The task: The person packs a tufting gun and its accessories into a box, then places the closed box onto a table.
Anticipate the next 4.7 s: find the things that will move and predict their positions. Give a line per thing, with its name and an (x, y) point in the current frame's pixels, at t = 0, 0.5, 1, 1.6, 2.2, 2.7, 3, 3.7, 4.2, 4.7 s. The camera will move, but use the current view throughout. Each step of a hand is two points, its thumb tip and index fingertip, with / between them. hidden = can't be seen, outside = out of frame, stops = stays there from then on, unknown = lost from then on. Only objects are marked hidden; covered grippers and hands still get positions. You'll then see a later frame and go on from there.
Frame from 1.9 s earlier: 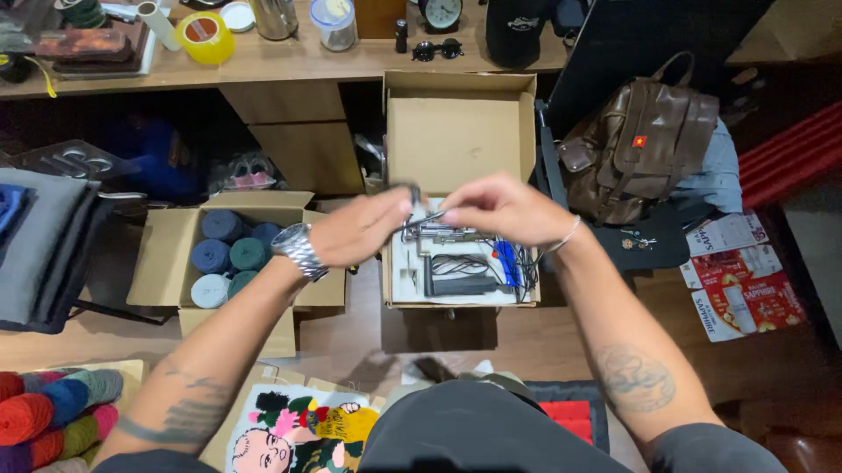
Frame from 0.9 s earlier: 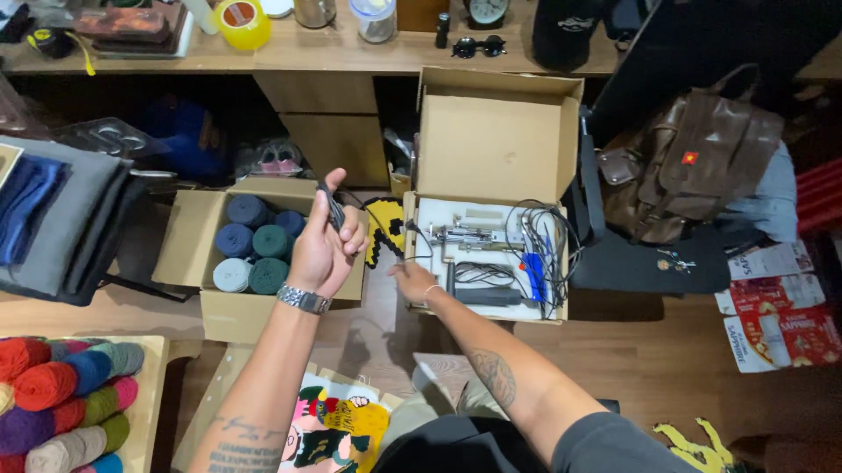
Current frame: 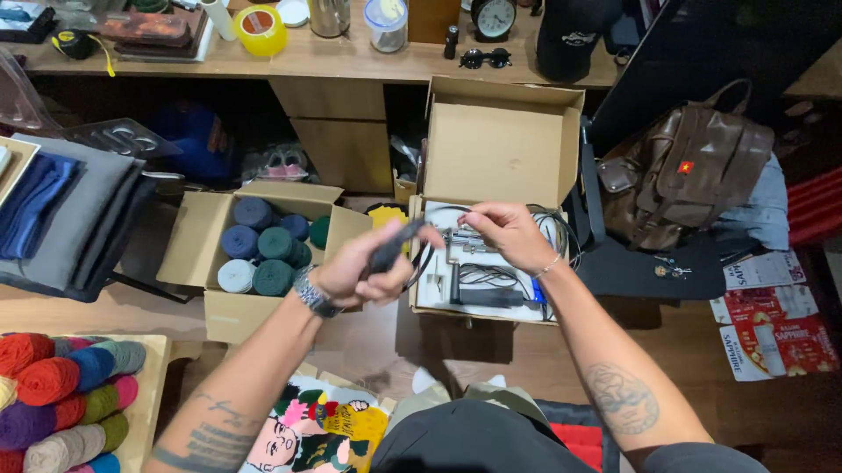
black power cord with plug: (401, 250) (404, 203) (490, 265) (500, 285) (507, 263) (514, 274) (507, 295) (492, 291) stops
left hand: (396, 219)/(437, 248) (414, 195)/(421, 186) (482, 258)/(486, 279) (493, 240)/(479, 265) (499, 231)/(500, 263) (514, 248)/(505, 275) (503, 300)/(493, 297) (483, 299)/(480, 289) (474, 297)/(481, 290) (486, 309)/(484, 287)
right hand: (469, 220)/(460, 226) (426, 294)/(415, 293) (497, 241)/(493, 250) (511, 242)/(492, 240) (526, 225)/(529, 237) (537, 249)/(525, 252) (517, 304)/(506, 292) (502, 296)/(498, 287) stops

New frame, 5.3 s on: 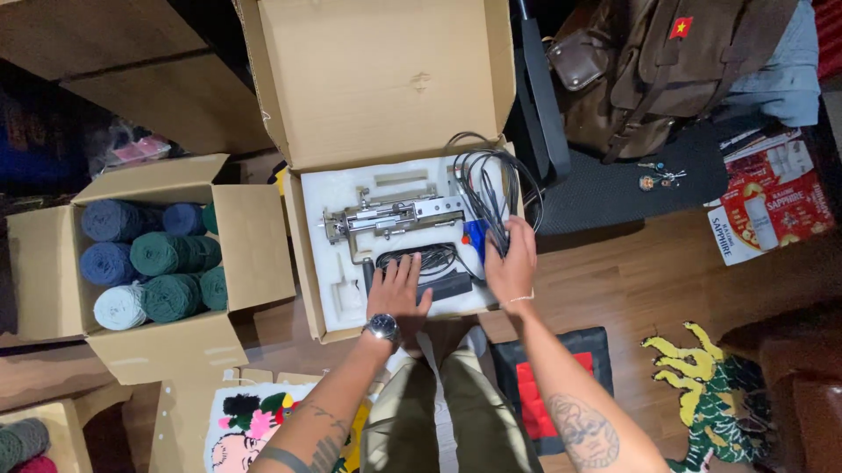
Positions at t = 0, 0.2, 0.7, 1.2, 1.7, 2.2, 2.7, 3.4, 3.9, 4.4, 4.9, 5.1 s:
black power cord with plug: (424, 260) (421, 265) (410, 273) hidden hidden hidden hidden hidden hidden hidden hidden hidden
large loose coil of black cable: (491, 194) (464, 207) (408, 230) (405, 233) (399, 235) (382, 233) (386, 233) (398, 243) hidden hidden hidden hidden
cardboard box labelled TUFTING GUN: (401, 226) (401, 226) (401, 226) (401, 226) (401, 226) (401, 226) (401, 226) (405, 214) (413, 227) (420, 247) (406, 259) (402, 265)
left hand: (430, 291)/(413, 253) (420, 296)/(414, 258) (392, 305)/(379, 284) (406, 287)/(406, 252) (409, 298)/(399, 264) (433, 285)/(421, 260) (436, 276)/(430, 234) (410, 283)/(391, 248) (249, 223)/(273, 214) (261, 295)/(289, 273) (309, 333)/(312, 332) (303, 328)/(300, 330)
right hand: (485, 241)/(501, 226) (452, 261)/(462, 250) (399, 307)/(399, 252) (428, 232)/(452, 194) (424, 223)/(431, 212) (388, 200)/(386, 184) (424, 179)/(416, 153) (519, 70)/(532, 62) (544, 216)/(545, 192) (568, 227)/(542, 231) (540, 284)/(524, 296) (528, 289)/(511, 298)

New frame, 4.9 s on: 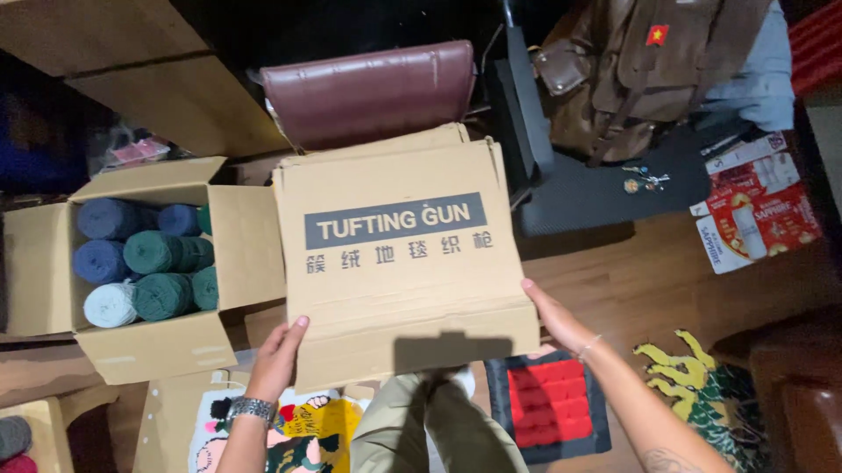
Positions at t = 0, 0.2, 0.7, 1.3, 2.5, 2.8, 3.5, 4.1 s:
cardboard box labelled TUFTING GUN: (401, 256) (396, 262) (384, 259) (393, 256) (390, 250) (393, 250) stops
left hand: (306, 324)/(309, 326) (301, 319)/(298, 325) (299, 318)/(293, 340) (364, 319)/(321, 275) (422, 323)/(428, 278) (425, 326)/(428, 280) (304, 257)/(287, 244) (308, 266)/(304, 266)
right hand: (527, 279)/(514, 294) (517, 286)/(502, 297) (507, 328)/(497, 309) (513, 329)/(496, 303) (509, 296)/(509, 276) (497, 263)/(495, 236) (494, 263)/(493, 239) (483, 251)/(490, 242)

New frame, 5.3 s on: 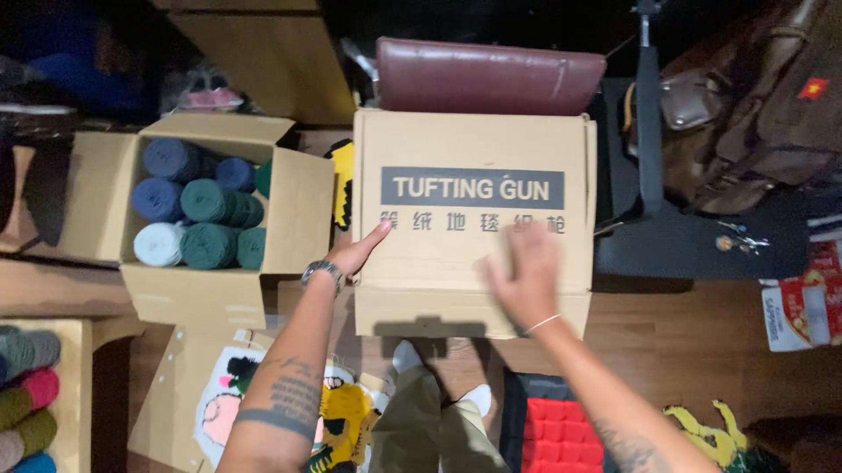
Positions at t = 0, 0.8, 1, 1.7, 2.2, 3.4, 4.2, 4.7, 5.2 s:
cardboard box labelled TUFTING GUN: (474, 213) (475, 204) (469, 201) (469, 207) (469, 200) (473, 213) (490, 236) (474, 246) (435, 253)
left hand: (388, 225)/(379, 227) (381, 219)/(383, 238) (381, 220)/(384, 232) (386, 229)/(373, 236) (393, 259)/(369, 236) (348, 166)/(370, 179) (368, 206)/(387, 217) (340, 234)/(365, 239) (276, 327)/(310, 308)
right hand: (485, 266)/(505, 231) (368, 277)/(362, 254) (423, 302)/(435, 255) (562, 301)/(585, 239) (576, 296)/(573, 238) (602, 182)/(566, 188) unknown

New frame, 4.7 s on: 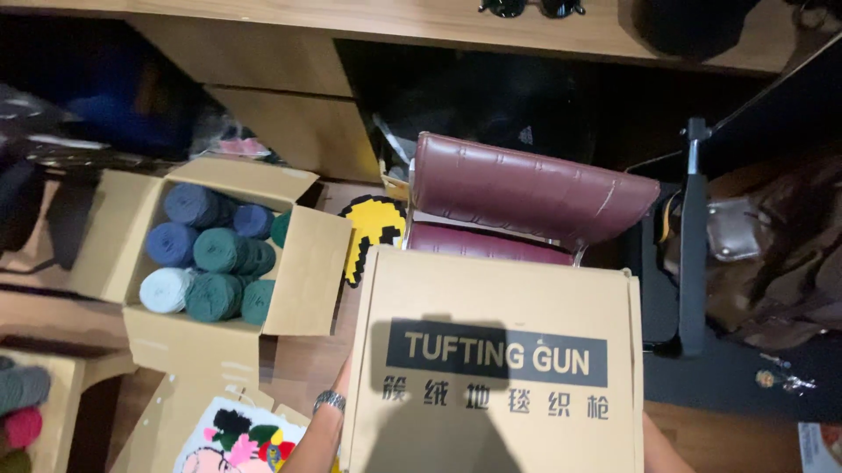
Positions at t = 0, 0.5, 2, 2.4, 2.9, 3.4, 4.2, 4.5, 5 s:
cardboard box labelled TUFTING GUN: (495, 365) (455, 379) outside outside hidden hidden outside outside outside
left hand: (359, 337)/(383, 339) (283, 443)/(319, 417) outside outside unknown

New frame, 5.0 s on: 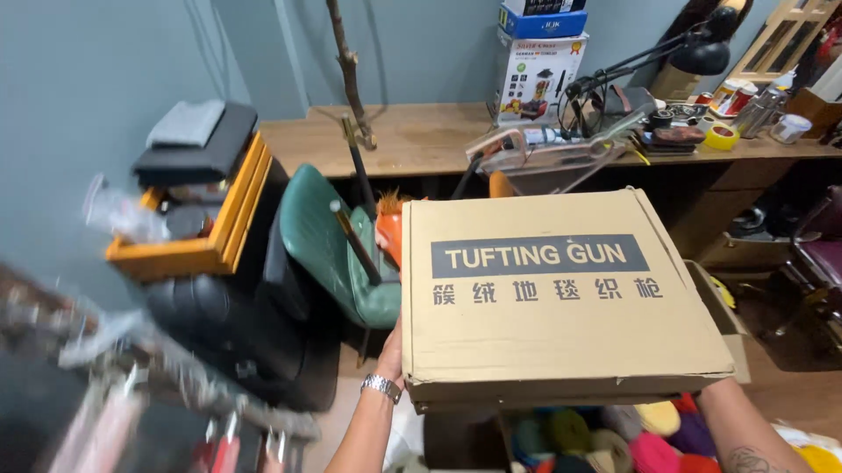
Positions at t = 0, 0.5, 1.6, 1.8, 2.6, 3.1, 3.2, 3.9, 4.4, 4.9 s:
cardboard box labelled TUFTING GUN: (555, 292) (475, 160) (442, 49) (439, 70) (438, 98) (434, 95) (433, 92) (439, 66) stops
second brown cardboard box: (559, 401) (468, 246) (449, 101) (444, 116) (437, 133) (433, 133) (433, 130) (440, 104) stops
left hand: (402, 313)/(426, 315) (359, 179)/(382, 187) (385, 68)/(397, 74) (382, 87)/(391, 93) (386, 108)/(391, 115) (386, 97)/(389, 105) (384, 102)/(388, 109) (407, 106)/(400, 108) (410, 97)/(400, 96) (408, 102)/(390, 92)

